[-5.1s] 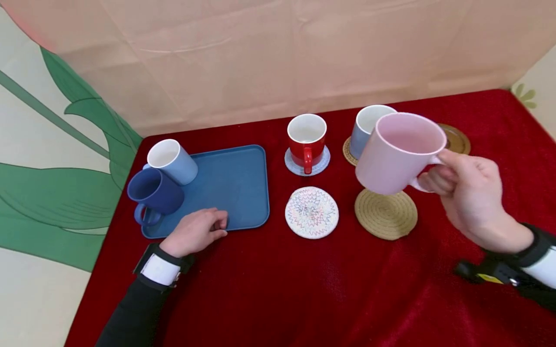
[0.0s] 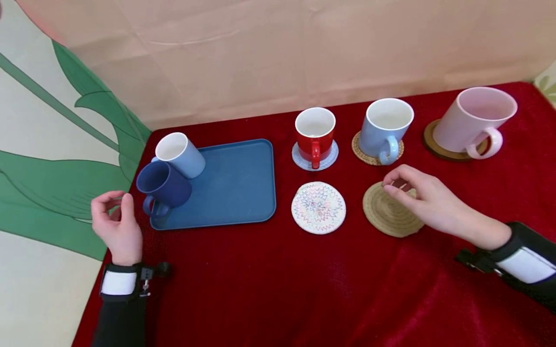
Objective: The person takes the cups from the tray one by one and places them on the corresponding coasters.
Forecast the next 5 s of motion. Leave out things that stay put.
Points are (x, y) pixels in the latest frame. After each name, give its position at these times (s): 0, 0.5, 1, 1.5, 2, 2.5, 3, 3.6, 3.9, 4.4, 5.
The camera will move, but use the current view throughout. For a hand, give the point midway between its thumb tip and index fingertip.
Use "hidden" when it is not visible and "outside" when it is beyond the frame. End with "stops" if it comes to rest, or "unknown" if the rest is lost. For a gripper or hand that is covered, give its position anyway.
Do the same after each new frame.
dark blue mug: (164, 185) (164, 185) (165, 185) (167, 186) (168, 185) (176, 175) (211, 182) (269, 190) (291, 193) (307, 193) (316, 197)
left hand: (143, 193) (158, 198) (169, 205) (171, 206) (173, 206) (188, 202) (228, 209) (292, 226) (315, 231) (341, 232) (350, 233)
right hand: (400, 189) (401, 191) (401, 193) (373, 202) (346, 207) stops

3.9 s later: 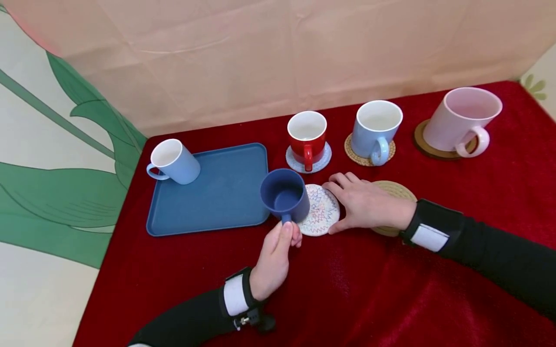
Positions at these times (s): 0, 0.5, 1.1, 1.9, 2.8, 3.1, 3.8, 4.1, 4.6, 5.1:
dark blue mug: (285, 196) (301, 195) (310, 199) stops
light blue mug with white inside: (175, 162) (175, 162) (175, 162) (175, 162) (175, 162) (175, 162) (176, 162) (179, 165) (185, 167) (187, 169)
left hand: (309, 232) (334, 232) (343, 233) (347, 234) (207, 185) (161, 164) (164, 150) (172, 156) (179, 154) (185, 154)

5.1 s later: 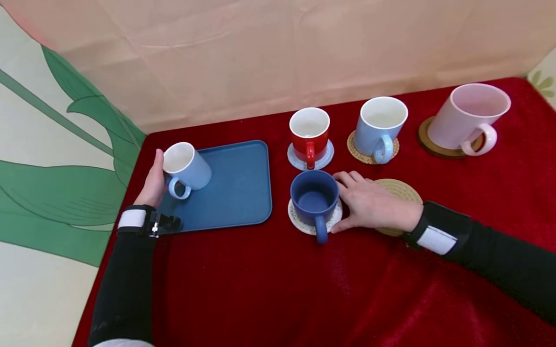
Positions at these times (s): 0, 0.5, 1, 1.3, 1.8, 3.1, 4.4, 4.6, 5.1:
light blue mug with white inside: (187, 167) (199, 172) (210, 173) (218, 174) (225, 174) (226, 174) (220, 159) (225, 154) (265, 147)
left hand: (184, 151) (194, 159) (207, 162) (214, 165) (224, 175) (255, 195) (243, 187) (249, 183) (286, 185)

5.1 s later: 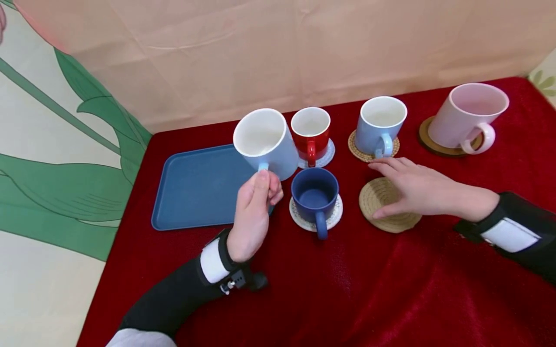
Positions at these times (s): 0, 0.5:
light blue mug with white inside: (266, 145) (314, 146)
left hand: (287, 181) (347, 197)
right hand: (383, 193) (413, 201)

